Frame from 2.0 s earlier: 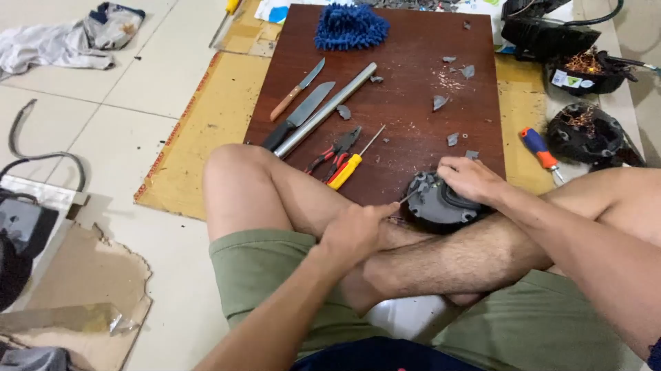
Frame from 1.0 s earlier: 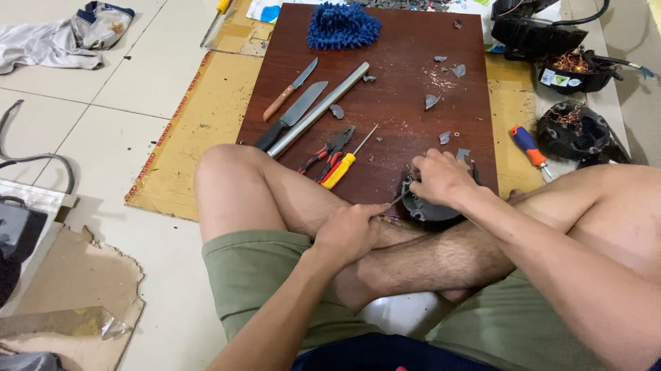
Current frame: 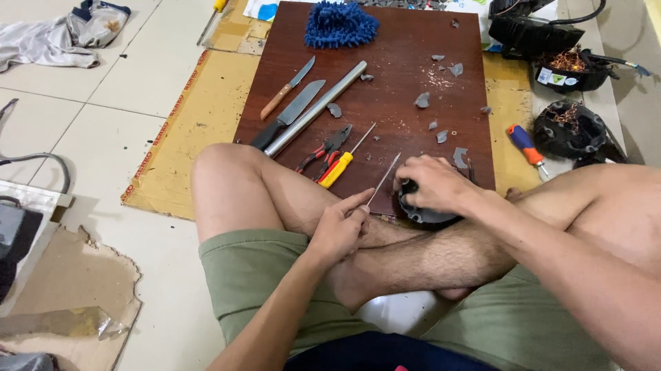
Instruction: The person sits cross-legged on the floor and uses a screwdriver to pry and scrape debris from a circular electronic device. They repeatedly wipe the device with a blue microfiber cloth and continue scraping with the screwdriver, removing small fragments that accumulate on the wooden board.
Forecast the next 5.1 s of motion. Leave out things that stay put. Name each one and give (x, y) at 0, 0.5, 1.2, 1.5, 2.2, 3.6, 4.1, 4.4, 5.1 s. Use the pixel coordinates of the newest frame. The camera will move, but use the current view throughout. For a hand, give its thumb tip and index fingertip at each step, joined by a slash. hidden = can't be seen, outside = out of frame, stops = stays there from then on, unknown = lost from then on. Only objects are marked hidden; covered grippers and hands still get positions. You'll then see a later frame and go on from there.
flathead screwdriver with dark blue handle: (367, 205) (367, 206) (371, 212) (381, 217) (371, 208) (408, 214) (402, 209) (399, 210) (387, 218)
left hand: (366, 208)/(373, 191) (367, 208)/(374, 190) (369, 216)/(377, 199) (369, 235)/(380, 218) (367, 209)/(386, 200) (405, 226)/(410, 213) (398, 217)/(406, 206) (392, 221)/(399, 212) (378, 227)/(391, 211)
right hand: (410, 200)/(402, 181) (404, 179)/(404, 173) (416, 164)/(419, 162) (416, 206)/(441, 160) (416, 218)/(431, 159) (423, 207)/(447, 159) (419, 199)/(452, 162) (416, 198)/(448, 162) (411, 177)/(423, 172)

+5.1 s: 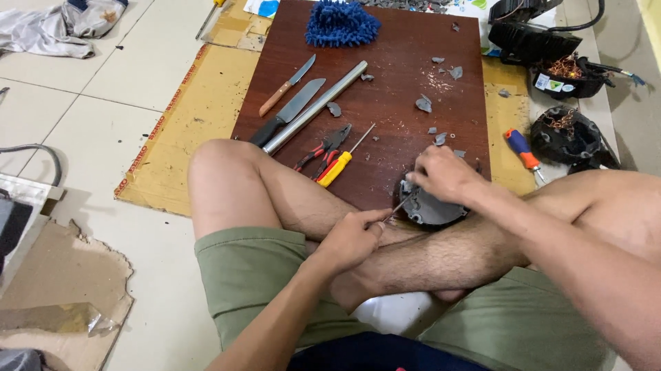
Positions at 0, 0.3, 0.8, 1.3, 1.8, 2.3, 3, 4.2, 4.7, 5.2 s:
flathead screwdriver with dark blue handle: (384, 220) (385, 221) (383, 221) (349, 150) (325, 130) (327, 130) (317, 144) (312, 132) (315, 128) (318, 129)
blue microfiber cloth: (342, 24) (342, 24) (342, 24) (342, 24) (342, 24) outside (445, 18) (386, 24) (427, 112) (477, 77)
left hand: (376, 228)/(388, 212) (375, 229)/(389, 213) (378, 229)/(389, 212) (348, 154)/(352, 140) (319, 123)/(332, 115) (320, 125)/(333, 116) (312, 135)/(320, 122) (311, 127)/(317, 117) stops
right hand: (409, 179)/(421, 174) (412, 183)/(420, 171) (407, 186)/(417, 178) (416, 103)/(422, 105) (351, 50)/(350, 37) outside (453, 28)/(463, 22) (387, 57)/(397, 44) (431, 120)/(444, 104) (482, 90)/(513, 72)

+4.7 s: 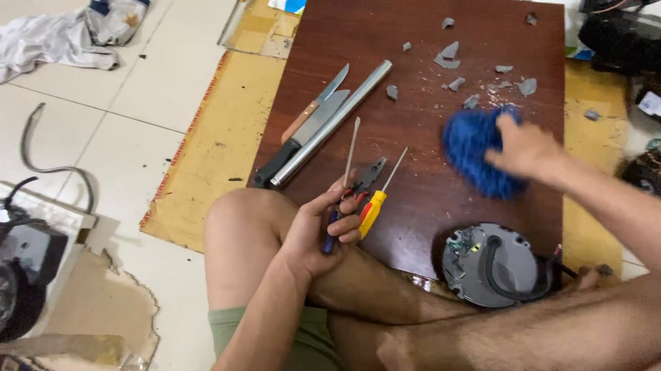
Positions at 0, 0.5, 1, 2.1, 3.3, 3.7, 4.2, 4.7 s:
flathead screwdriver with dark blue handle: (342, 192) (345, 193) (338, 192) (352, 203) (425, 303) (431, 300) (438, 295) (431, 308)
blue microfiber cloth: (483, 149) (558, 108) (508, 24) (618, 105) (645, 193) stops
left hand: (339, 189)/(350, 176) (341, 189)/(350, 179) (333, 189)/(340, 181) (351, 195)/(359, 189) (413, 324)/(408, 315) (431, 312)/(428, 301) (430, 326)/(431, 301) (416, 327)/(410, 312)
right hand: (488, 154)/(507, 132) (562, 118)/(612, 97) (516, 26)/(528, 5) (625, 85)/(623, 79) (468, 266)/(491, 227) (469, 268)/(482, 225) (472, 269)/(491, 233) (470, 274)/(491, 235)

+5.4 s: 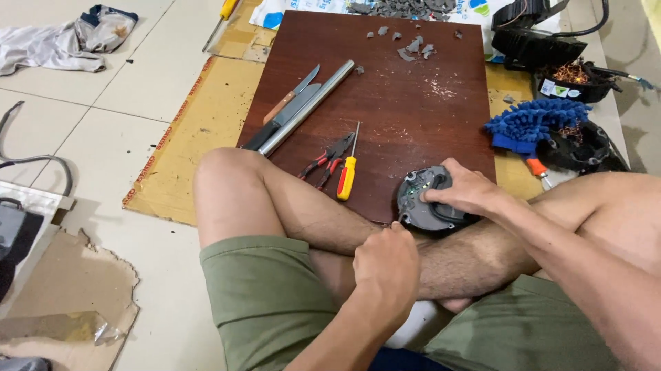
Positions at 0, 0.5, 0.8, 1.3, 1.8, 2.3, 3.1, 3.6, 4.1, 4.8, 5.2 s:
flathead screwdriver with dark blue handle: (399, 222) (400, 215) (400, 221) (394, 212) (387, 221) (392, 213) (407, 209) (402, 207) (397, 204) (399, 214) (400, 220)
left hand: (402, 242)/(395, 241) (396, 242)/(393, 222) (397, 241)/(398, 217) (387, 226)/(395, 213) (381, 229)/(392, 213) (385, 223)/(400, 207) (402, 223)/(407, 208) (417, 216)/(410, 207) (394, 233)/(394, 210) (395, 208)/(392, 203) (400, 240)/(394, 226)
right hand: (423, 198)/(440, 174) (428, 190)/(449, 170) (429, 187)/(451, 166) (432, 187)/(453, 168) (431, 188)/(451, 168) (433, 192)/(446, 167) (435, 187)/(459, 168) (429, 191)/(443, 169) (427, 189)/(445, 170) (424, 197)/(436, 167) (425, 195)/(443, 170)

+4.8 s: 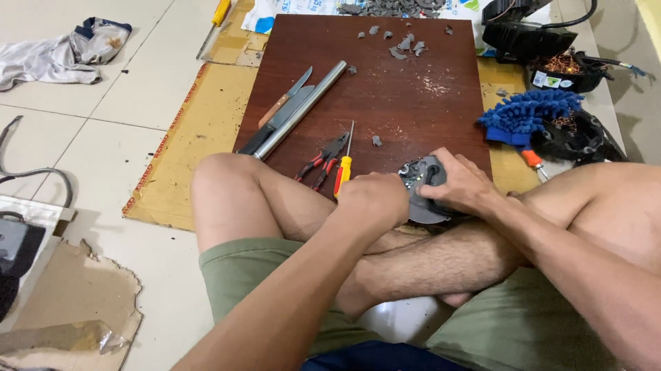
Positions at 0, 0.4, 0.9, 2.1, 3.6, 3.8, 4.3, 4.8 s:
flathead screwdriver with dark blue handle: (395, 210) (396, 216) hidden (389, 199) (388, 219) (382, 216) (403, 216) (422, 214)
round gray and black electronic device: (432, 190) (428, 190) (435, 182) (440, 181) (439, 186) (437, 187) (441, 186) (450, 180)
left hand: (390, 204)/(387, 200) (397, 236)/(391, 222) (380, 217)/(379, 215) (389, 208)/(392, 197) (377, 231)/(395, 215) (369, 227)/(392, 209) (393, 225)/(407, 226) (425, 231)/(424, 215)
right hand: (420, 192)/(430, 162) (421, 190)/(438, 164) (427, 186)/(439, 143) (435, 181)/(450, 151) (432, 187)/(442, 156) (431, 190)/(439, 157) (435, 189)/(440, 156) (441, 179)/(458, 151)

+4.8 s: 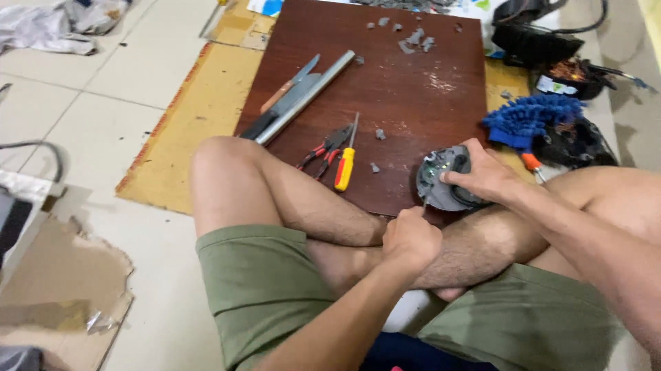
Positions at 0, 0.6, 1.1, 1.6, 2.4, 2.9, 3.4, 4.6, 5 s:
flathead screwdriver with dark blue handle: (422, 211) (396, 214) (406, 215) (411, 219) (410, 204) (388, 209) (390, 209) (391, 211) hidden
round gray and black electronic device: (451, 179) (439, 185) (444, 180) (442, 181) (443, 182) (438, 174) (439, 177) (428, 184) (432, 180)
left hand: (425, 228)/(424, 213) (389, 226)/(403, 211) (401, 225)/(406, 209) (407, 219)/(411, 202) (407, 204)/(411, 192) (378, 215)/(391, 205) (380, 215)/(392, 205) (376, 217)/(380, 215) (394, 220)/(393, 210)
right hand: (443, 178)/(461, 151) (431, 185)/(445, 156) (439, 177)/(464, 156) (438, 176)/(465, 157) (435, 178)/(463, 158) (430, 177)/(443, 136) (430, 181)/(440, 138) (421, 187)/(431, 152) (427, 181)/(432, 149)

